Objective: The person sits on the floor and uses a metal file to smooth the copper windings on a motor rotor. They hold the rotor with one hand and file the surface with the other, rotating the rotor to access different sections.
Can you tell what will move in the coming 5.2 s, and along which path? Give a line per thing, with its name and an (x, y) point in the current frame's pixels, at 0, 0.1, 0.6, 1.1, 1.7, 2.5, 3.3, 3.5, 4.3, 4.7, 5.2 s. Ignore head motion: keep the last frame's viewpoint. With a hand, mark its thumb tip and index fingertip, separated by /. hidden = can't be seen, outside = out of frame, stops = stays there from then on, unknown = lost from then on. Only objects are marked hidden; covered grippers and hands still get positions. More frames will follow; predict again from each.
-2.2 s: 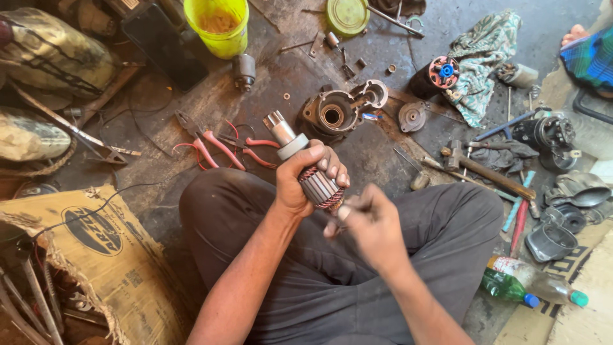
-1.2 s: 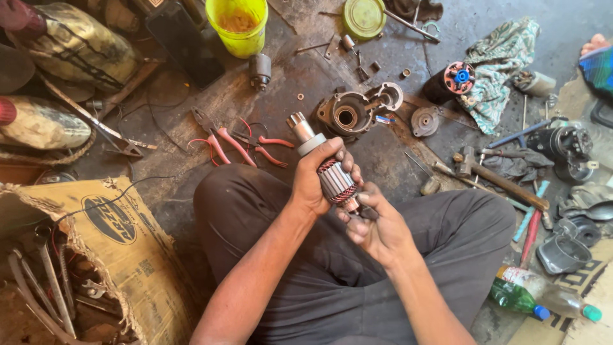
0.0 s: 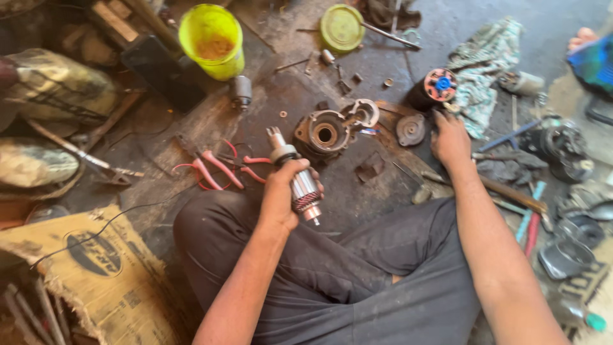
motor rotor with copper windings: (297, 178) (297, 179) (292, 173) (288, 165) (320, 127) (328, 132) (329, 138) (329, 138) (327, 133) stops
long flat metal file blade with yellow tip: (421, 117) (421, 117) (462, 98) (380, 120) (448, 157) (406, 144) (372, 267) (436, 266) (441, 223) (445, 255) (389, 259)
grey cast metal motor housing: (334, 129) (334, 129) (334, 129) (366, 122) (425, 141) (428, 137) stops
left hand: (304, 161)/(304, 160) (304, 162)/(301, 158) (297, 157)/(293, 152) (300, 154)/(286, 146) (337, 128)/(305, 110) (319, 126)/(297, 114) (306, 151)/(318, 154) (314, 130)/(312, 85) (336, 161)/(348, 140) stops
right hand: (435, 129)/(435, 107) (430, 130)/(433, 108) (439, 121)/(454, 113) (375, 126)/(391, 110) (435, 137)/(469, 128) (399, 156)/(387, 149) (379, 283)/(365, 268) (426, 276)/(430, 255) (504, 248)/(460, 234) (383, 198)/(372, 185) (347, 178)/(357, 171)

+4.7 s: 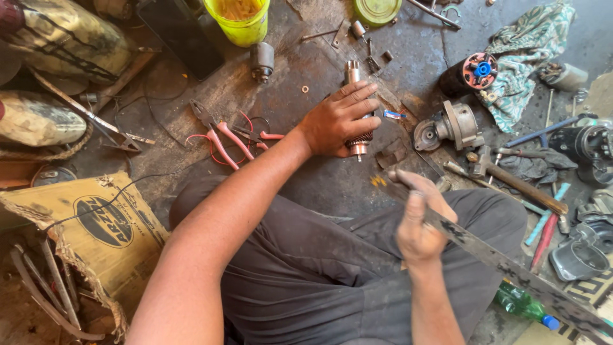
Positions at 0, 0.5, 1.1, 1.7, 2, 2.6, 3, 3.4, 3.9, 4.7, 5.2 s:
long flat metal file blade with yellow tip: (488, 255) (421, 250) (414, 255) (391, 261) (387, 264) (458, 238) (449, 229) (408, 250) (379, 254) (375, 260) (441, 270)
left hand: (361, 145)/(376, 121) (363, 142)/(375, 119) (363, 145)/(372, 126) (365, 148)/(371, 127) (366, 145)/(372, 125) (362, 144)/(380, 124) (364, 139)/(379, 122) (363, 139)/(378, 124) (364, 140)/(377, 127) (362, 138)/(375, 125) (359, 132)/(337, 89)
right hand: (415, 187)/(403, 173) (375, 163)/(386, 156) (373, 165)/(377, 154) (370, 166)/(374, 155) (371, 169)/(373, 157) (388, 158)/(388, 142) (379, 155)/(377, 141) (374, 161)/(377, 146) (371, 166)/(376, 150) (371, 170)/(369, 158) (438, 211)/(450, 189)

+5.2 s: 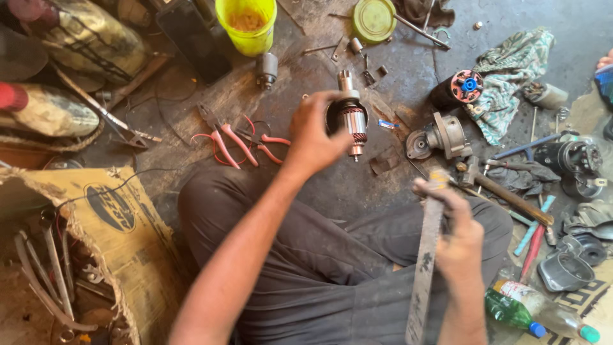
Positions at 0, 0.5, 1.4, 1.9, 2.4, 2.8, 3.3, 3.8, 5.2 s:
long flat metal file blade with yellow tip: (425, 264) (530, 193) (464, 207) (449, 205) (450, 207) (467, 235) (444, 205) stops
left hand: (352, 136)/(334, 97) (372, 121)/(335, 93) (373, 114)/(341, 95) (372, 113)/(341, 96) (371, 111)/(341, 96) (370, 110)/(340, 98) (368, 111)/(344, 100) stops
right hand: (423, 209)/(434, 187) (471, 196)/(466, 133) (380, 149)/(384, 143) (372, 151)/(373, 146) (371, 154)/(373, 149) (381, 187)/(379, 177) (369, 151)/(370, 143) (369, 152)/(370, 144) (372, 151)/(374, 148)

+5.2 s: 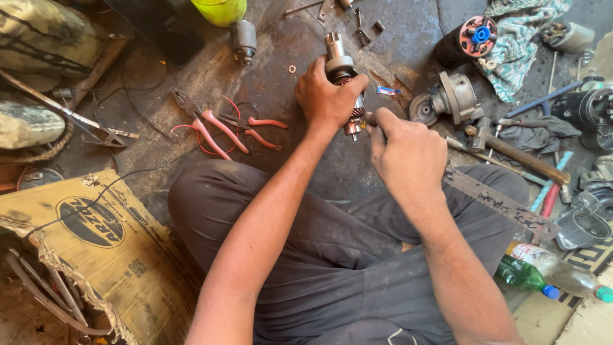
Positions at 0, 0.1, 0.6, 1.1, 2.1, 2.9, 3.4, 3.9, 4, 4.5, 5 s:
long flat metal file blade with yellow tip: (460, 181) (462, 181) (449, 204) (457, 194) (451, 192) (470, 221) (456, 185) (452, 180) (452, 179) (449, 184) (448, 224)
right hand: (372, 126)/(375, 122) (372, 127)/(373, 123) (365, 198)/(357, 193) (375, 134)/(377, 125) (367, 130)/(370, 125) (381, 172)/(387, 151) (376, 129)/(379, 121) (371, 126)/(372, 121) (371, 126)/(372, 121) (369, 128)/(372, 128) (372, 199)/(372, 190)

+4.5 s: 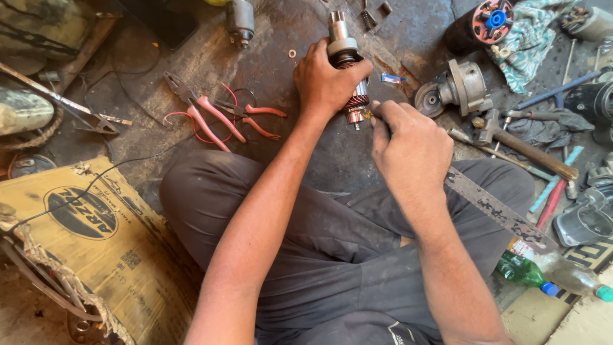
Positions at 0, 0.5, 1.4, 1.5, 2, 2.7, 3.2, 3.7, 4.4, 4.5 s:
long flat metal file blade with yellow tip: (455, 180) (451, 220) (460, 177) (461, 178) (461, 182) (446, 173) (478, 212) (475, 161) (470, 168) (468, 167)
right hand: (372, 118)/(376, 119) (373, 192)/(373, 182) (375, 117)/(381, 113) (376, 115)/(382, 111) (376, 117)/(379, 108) (363, 117)/(362, 113) (387, 161)/(391, 138) (378, 109)/(387, 102) (365, 110)/(372, 114) (366, 121)/(370, 118)

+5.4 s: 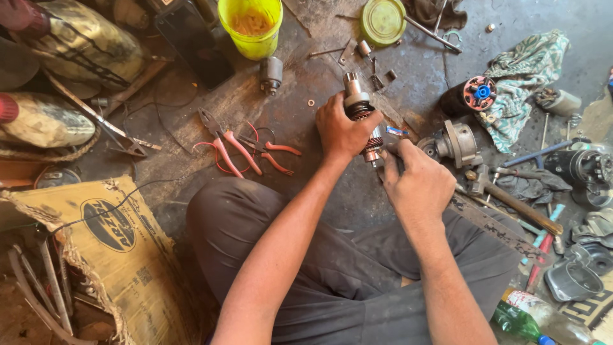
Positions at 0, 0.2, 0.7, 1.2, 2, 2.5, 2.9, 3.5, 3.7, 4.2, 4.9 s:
long flat metal file blade with yellow tip: (465, 207) (466, 208) (470, 207) (496, 234) (468, 202) (479, 207) (475, 245) (472, 204) (472, 203) (477, 205) (479, 237)
right hand: (385, 153)/(399, 157) (384, 153)/(397, 157) (378, 156)/(386, 160) (399, 186)/(409, 185) (386, 152)/(394, 152) (381, 154)/(388, 154) (381, 201)/(386, 192) (388, 151)/(393, 149) (385, 151)/(391, 149) (385, 153)/(392, 150) (398, 184)/(411, 177)

